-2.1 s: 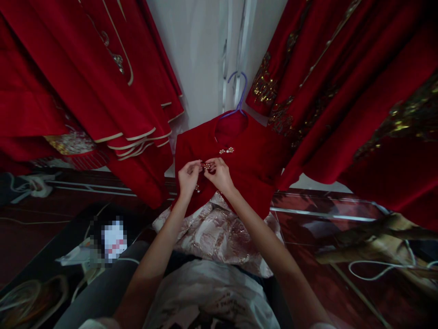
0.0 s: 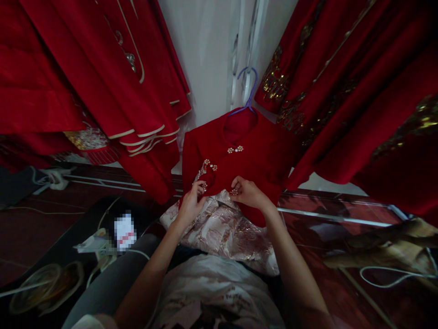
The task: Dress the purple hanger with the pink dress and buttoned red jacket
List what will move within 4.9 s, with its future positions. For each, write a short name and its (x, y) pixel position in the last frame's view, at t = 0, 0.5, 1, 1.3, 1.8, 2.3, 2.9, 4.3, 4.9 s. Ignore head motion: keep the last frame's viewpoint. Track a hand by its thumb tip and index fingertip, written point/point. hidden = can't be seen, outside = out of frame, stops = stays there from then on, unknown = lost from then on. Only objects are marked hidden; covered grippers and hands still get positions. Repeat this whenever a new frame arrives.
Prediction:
left hand: (205, 197)/(205, 184) (228, 213)/(230, 206) (215, 194)/(217, 192) (216, 196)/(218, 193) (214, 194)/(217, 192) (217, 195)/(216, 189) (215, 193)/(215, 189) (217, 194)/(215, 191) (213, 194)/(214, 191)
right hand: (231, 196)/(232, 189) (223, 198)/(224, 189) (223, 198)/(223, 189) (221, 195)/(221, 188) (221, 193)/(220, 187) (219, 190)/(217, 185) (220, 189)/(217, 186) stops

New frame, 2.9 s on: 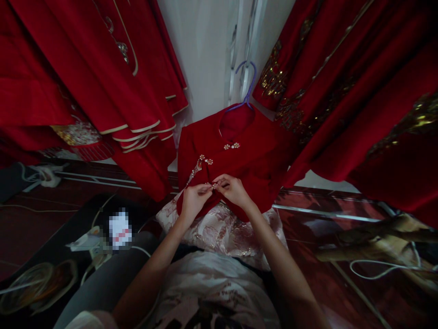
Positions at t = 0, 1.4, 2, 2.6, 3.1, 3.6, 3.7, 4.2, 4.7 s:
left hand: (211, 190)/(212, 186) (214, 191)/(212, 188) (210, 191)/(211, 188) (213, 192)/(213, 187) (212, 190)/(214, 190) (207, 163)/(210, 160) (208, 163)/(211, 162) (224, 156)/(228, 147) (234, 150)/(235, 150)

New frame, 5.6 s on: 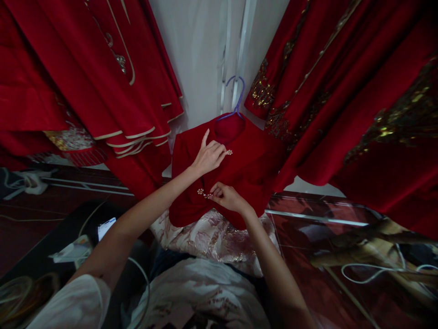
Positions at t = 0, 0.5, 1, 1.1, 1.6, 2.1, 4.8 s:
red jacket with flower buttons: (227, 168) (225, 168) (232, 136) (231, 136) (176, 178) stops
pink brocade dress: (214, 237) (214, 237) (214, 237) (214, 237) (223, 208) (224, 206) (228, 212)
left hand: (226, 153)/(226, 154) (199, 153)/(193, 134) (178, 132)/(181, 127) unknown
right hand: (210, 198)/(211, 194) (215, 152)/(232, 144) (273, 137)/(277, 131) (277, 137)/(278, 137) (281, 137)/(275, 152) (283, 144)/(280, 143) unknown

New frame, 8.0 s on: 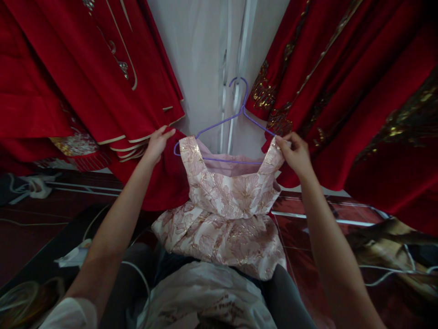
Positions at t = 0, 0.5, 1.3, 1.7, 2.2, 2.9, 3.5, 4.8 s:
red jacket with flower buttons: (170, 169) (188, 166) (195, 164) (197, 159) (219, 140) (226, 143) (227, 142) (232, 155)
pink brocade dress: (227, 212) (234, 218) (223, 229) stops
left hand: (175, 131)/(171, 131) (230, 129)/(228, 134) (213, 144)/(212, 145) (210, 144)/(208, 146) (208, 141)/(206, 143) (213, 148)/(210, 148) (213, 154)/(211, 153) (230, 160)/(226, 155)
right hand: (279, 139)/(282, 146) (275, 143)/(281, 153) (233, 140)/(234, 148) unknown

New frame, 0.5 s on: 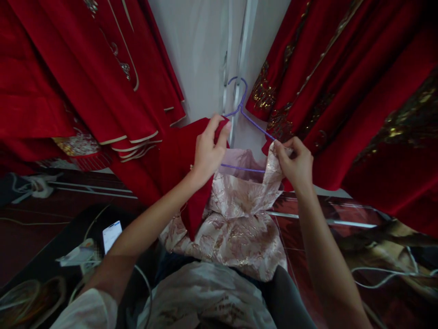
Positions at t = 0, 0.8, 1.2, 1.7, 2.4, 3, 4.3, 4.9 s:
red jacket with flower buttons: (188, 164) (195, 163) (197, 158) (219, 139) (226, 143) (227, 142) (232, 155) (230, 157)
pink brocade dress: (234, 218) (221, 226) stops
left hand: (230, 128)/(228, 134) (213, 144)/(212, 144) (210, 144)/(208, 145) (208, 141)/(206, 143) (214, 148)/(211, 147) (214, 154)/(211, 153) (230, 160)/(226, 155) (231, 160)/(230, 158)
right hand: (275, 143)/(281, 153) (233, 140)/(235, 147) unknown

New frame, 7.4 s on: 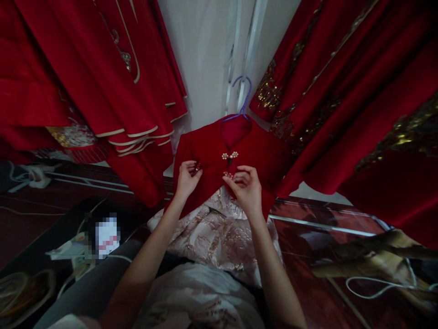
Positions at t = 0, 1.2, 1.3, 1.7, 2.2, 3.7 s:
red jacket with flower buttons: (231, 162) (229, 165) (229, 165) (228, 164) (226, 168) (225, 171)
left hand: (201, 170)/(194, 165) (204, 171)/(202, 167) (204, 171)/(202, 167) (203, 173)/(203, 170) (189, 189)/(191, 186) (271, 240)/(269, 234)
right hand: (226, 179)/(239, 170) (208, 170)/(206, 165) (208, 170)/(206, 165) (209, 169)/(207, 165) (231, 190)/(226, 187) (237, 189)/(236, 189)

